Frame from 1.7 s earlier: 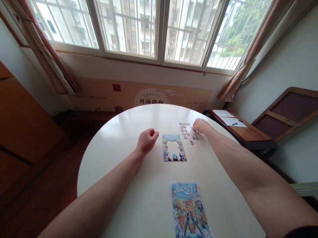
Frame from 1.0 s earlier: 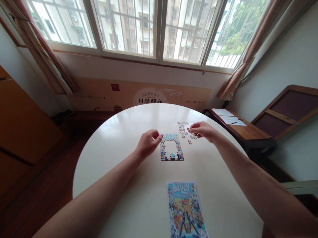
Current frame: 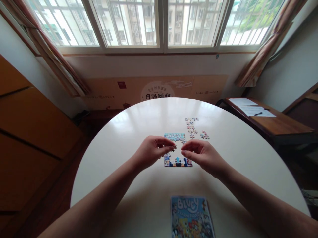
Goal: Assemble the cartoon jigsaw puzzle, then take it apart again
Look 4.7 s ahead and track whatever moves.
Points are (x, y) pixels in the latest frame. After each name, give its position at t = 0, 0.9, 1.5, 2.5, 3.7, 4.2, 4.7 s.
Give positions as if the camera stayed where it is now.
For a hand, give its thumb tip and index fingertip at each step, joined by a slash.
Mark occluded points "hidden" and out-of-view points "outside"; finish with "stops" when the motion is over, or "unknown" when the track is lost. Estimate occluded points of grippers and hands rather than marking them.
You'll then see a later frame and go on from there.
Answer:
small jigsaw puzzle piece: (174, 147) (175, 160) stops
left hand: (175, 150)/(176, 148) (173, 158)/(176, 160) (172, 159)/(172, 141) (175, 152)/(168, 136) (175, 156)/(167, 139) (174, 152)/(167, 138) (170, 140)/(166, 131)
right hand: (182, 153)/(181, 153) (184, 163)/(180, 167) (183, 164)/(180, 167) (196, 155)/(188, 155) (208, 147)/(199, 146) (208, 143)/(198, 138) (203, 146)/(201, 141)

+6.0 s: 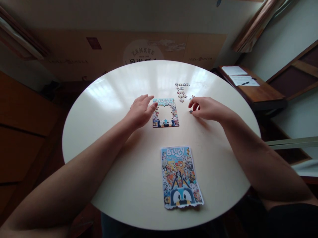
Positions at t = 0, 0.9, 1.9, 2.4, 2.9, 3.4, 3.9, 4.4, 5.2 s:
small jigsaw puzzle piece: (182, 89) (182, 89) (182, 89) (182, 89) (182, 89) (182, 89) (182, 89) (182, 88) (174, 89)
right hand: (196, 114)/(190, 110) (194, 112)/(186, 105) (198, 97)/(195, 94) (202, 91)/(199, 90) (186, 88)/(184, 88) (185, 88)/(182, 87) (189, 87)/(185, 88) (184, 90)/(184, 90) (176, 93)/(175, 93)

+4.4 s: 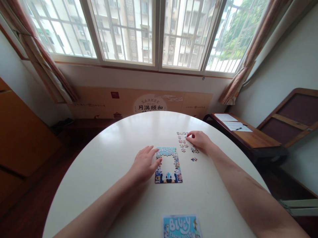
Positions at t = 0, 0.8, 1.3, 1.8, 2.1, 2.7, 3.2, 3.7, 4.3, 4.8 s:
small jigsaw puzzle piece: (186, 138) (180, 143) (169, 162) (167, 165) (163, 156) (165, 155) (168, 157) (170, 165) (170, 167) (168, 169)
left hand: (160, 159)/(158, 151) (159, 155)/(161, 149) (166, 164)/(168, 158) (167, 169)/(166, 165) (164, 160)/(161, 158) (162, 159)/(162, 157) (166, 162)/(168, 157) (167, 168)/(169, 163) (169, 169)/(170, 165) (164, 167)/(165, 162)
right hand: (187, 139)/(188, 138) (181, 145)/(180, 144) (171, 163)/(166, 153) (168, 161)/(166, 155) (166, 159)/(167, 154) (166, 155)/(162, 150) (170, 156)/(164, 145) (181, 163)/(177, 161) (174, 172)/(172, 171) (173, 171)/(170, 173)

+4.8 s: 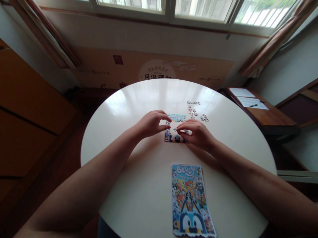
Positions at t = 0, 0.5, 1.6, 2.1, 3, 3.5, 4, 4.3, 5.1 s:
left hand: (171, 128)/(172, 124) (168, 129)/(171, 129) (174, 131)/(177, 127) (175, 130)/(177, 127) (172, 129)/(173, 131) (172, 128)/(173, 129) (174, 130)/(174, 130) (174, 130)/(174, 130) (174, 126)/(175, 128)
right hand: (180, 132)/(177, 133) (178, 134)/(174, 135) (181, 132)/(177, 123) (181, 130)/(177, 124) (179, 132)/(176, 124) (179, 131)/(177, 125) (179, 131)/(176, 127) (179, 130)/(178, 127) (181, 130)/(179, 125)

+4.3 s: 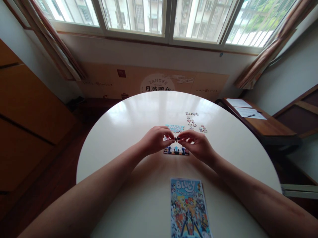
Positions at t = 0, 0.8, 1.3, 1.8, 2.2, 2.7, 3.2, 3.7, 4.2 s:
small jigsaw puzzle piece: (176, 139) (178, 139) (179, 140) (180, 143) (181, 141) (180, 141) (182, 143) stops
left hand: (174, 142)/(174, 142) (174, 138)/(175, 140) (176, 138)/(177, 140) (178, 139)/(178, 140) (178, 142)/(178, 140) (177, 142)/(177, 141) (175, 147)/(177, 133) (173, 149)/(176, 135) (174, 149)/(179, 140)
right hand: (179, 142)/(178, 139) (181, 142)/(178, 137) (181, 145)/(181, 140) (182, 146)/(180, 145) (183, 144)/(182, 142) (184, 144)/(181, 143) (186, 144)/(183, 145) (184, 147)/(182, 148) (192, 142)/(183, 145)

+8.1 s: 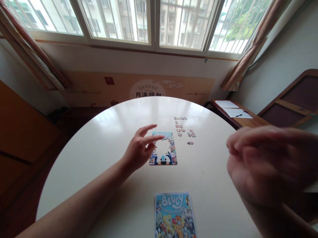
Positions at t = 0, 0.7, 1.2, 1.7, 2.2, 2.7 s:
left hand: (150, 142)/(163, 139) (164, 162)/(173, 157) (167, 167)/(174, 159) (162, 150)/(167, 138) (152, 136)/(156, 128) (154, 138)/(157, 131)
right hand: (246, 153)/(249, 144) (204, 126)/(199, 120) (204, 127)/(200, 123) (187, 119)/(185, 116) (183, 119)/(181, 118) (183, 121)/(181, 119)

